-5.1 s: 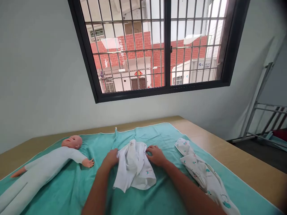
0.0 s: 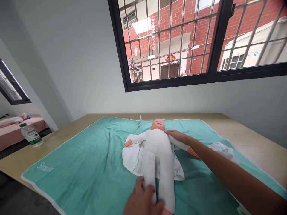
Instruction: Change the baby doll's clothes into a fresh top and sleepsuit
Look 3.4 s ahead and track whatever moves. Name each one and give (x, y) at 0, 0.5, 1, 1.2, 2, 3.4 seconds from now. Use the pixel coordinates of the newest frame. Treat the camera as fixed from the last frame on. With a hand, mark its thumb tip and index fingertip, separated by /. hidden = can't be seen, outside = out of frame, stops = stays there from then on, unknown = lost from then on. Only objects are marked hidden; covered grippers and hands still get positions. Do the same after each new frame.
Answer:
baby doll: (157, 146) (158, 147) (158, 146) (159, 147) (156, 152) (158, 150)
white patterned baby top: (134, 158) (134, 159) (137, 158) (136, 158) (135, 158) (135, 150)
left hand: (157, 202)/(153, 192) (131, 144)/(132, 135) (128, 142)/(131, 138) (125, 139)/(126, 137) (128, 136)/(130, 138) (125, 135)/(126, 134)
right hand: (165, 132)/(164, 134) (171, 136)/(169, 138) (169, 137)/(168, 136) (169, 137)/(169, 136) (134, 143)/(136, 140) (135, 139)/(137, 136)

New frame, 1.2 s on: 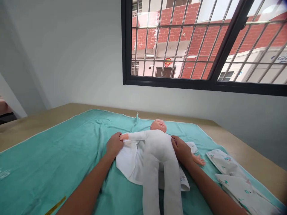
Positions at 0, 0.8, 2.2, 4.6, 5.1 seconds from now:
baby doll: (159, 149) (157, 155) (161, 154) hidden (152, 154)
white patterned baby top: (132, 160) (132, 161) (134, 152) (137, 144) (136, 145)
left hand: (120, 138)/(122, 135) (125, 135)/(127, 137) (123, 133)/(124, 133) (143, 124)/(144, 128) (141, 135)/(144, 128)
right hand: (173, 139)/(170, 138) (132, 143)/(134, 139) (135, 138)/(136, 136) unknown

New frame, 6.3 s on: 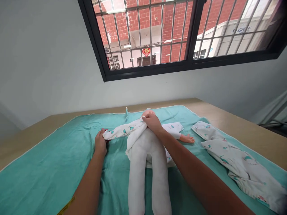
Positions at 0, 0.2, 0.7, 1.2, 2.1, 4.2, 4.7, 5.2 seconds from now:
baby doll: (147, 146) (147, 146) (147, 146) (147, 146) (147, 146) (138, 146) (141, 147) (140, 144)
white patterned baby top: (134, 131) (134, 131) (135, 130) (137, 130) (147, 133) (165, 138) stops
left hand: (104, 130)/(108, 130) (108, 128)/(112, 129) (121, 136)/(119, 132) (135, 132)/(131, 137) (166, 146)/(166, 152) (147, 123)/(150, 121) (159, 127)/(157, 125) (161, 129)/(161, 124)
right hand: (144, 118)/(146, 121) (147, 117)/(149, 121) (151, 116)/(150, 119) (146, 119)/(145, 118) (152, 120)/(153, 121) (168, 113)/(169, 114) (163, 110)/(165, 111) (162, 110)/(164, 111)

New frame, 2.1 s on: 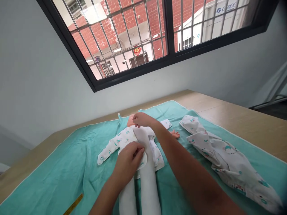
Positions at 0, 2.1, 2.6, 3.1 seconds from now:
baby doll: (143, 143) (129, 150) (132, 151) (130, 148)
white patterned baby top: (128, 139) (150, 139) stops
left hand: (143, 149)/(145, 154) (134, 126)/(137, 124) (145, 129)/(144, 127) (147, 130)/(147, 125)
right hand: (135, 123)/(135, 125) (149, 114)/(152, 114) (145, 112)/(148, 112) (145, 111)/(148, 112)

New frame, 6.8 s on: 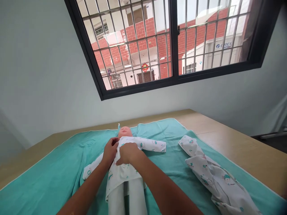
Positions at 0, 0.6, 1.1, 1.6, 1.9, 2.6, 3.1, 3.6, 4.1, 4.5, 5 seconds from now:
white patterned baby top: (123, 170) (119, 165) (118, 164) (118, 165) (117, 158) (118, 153) (126, 147) (133, 148) (135, 151) (124, 160) (124, 160)
patterned baby sleepsuit pants: (214, 177) (214, 177) (214, 177) (214, 177) (214, 177) (214, 177) (214, 177) (214, 177) (217, 176) (196, 194) outside
left hand: (119, 142)/(119, 140) (119, 140)/(121, 140) (118, 140)/(121, 139) (118, 140)/(120, 140) (118, 139)/(119, 138) (119, 156)/(123, 153) (126, 165)/(129, 156) (110, 158)/(115, 150) (111, 161)/(116, 158) outside/(168, 176) (60, 165)/(71, 158)
right hand: (116, 166)/(119, 158) (120, 141)/(123, 143) (117, 138)/(122, 143) (116, 146)/(120, 146) (114, 191)/(115, 165) (122, 174)/(123, 166) (138, 153)/(136, 152) (152, 157)/(147, 149) outside (196, 172)/(186, 166) (176, 160)/(154, 154)

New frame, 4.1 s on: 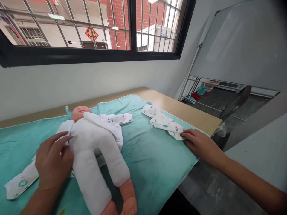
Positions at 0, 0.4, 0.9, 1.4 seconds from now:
patterned baby sleepsuit pants: (166, 122) (168, 130) (122, 182) (132, 186)
left hand: (72, 147)/(79, 142) (164, 150)/(153, 123) unknown
right hand: (185, 141)/(180, 138) (182, 104)/(174, 103) (169, 99)/(152, 97) unknown

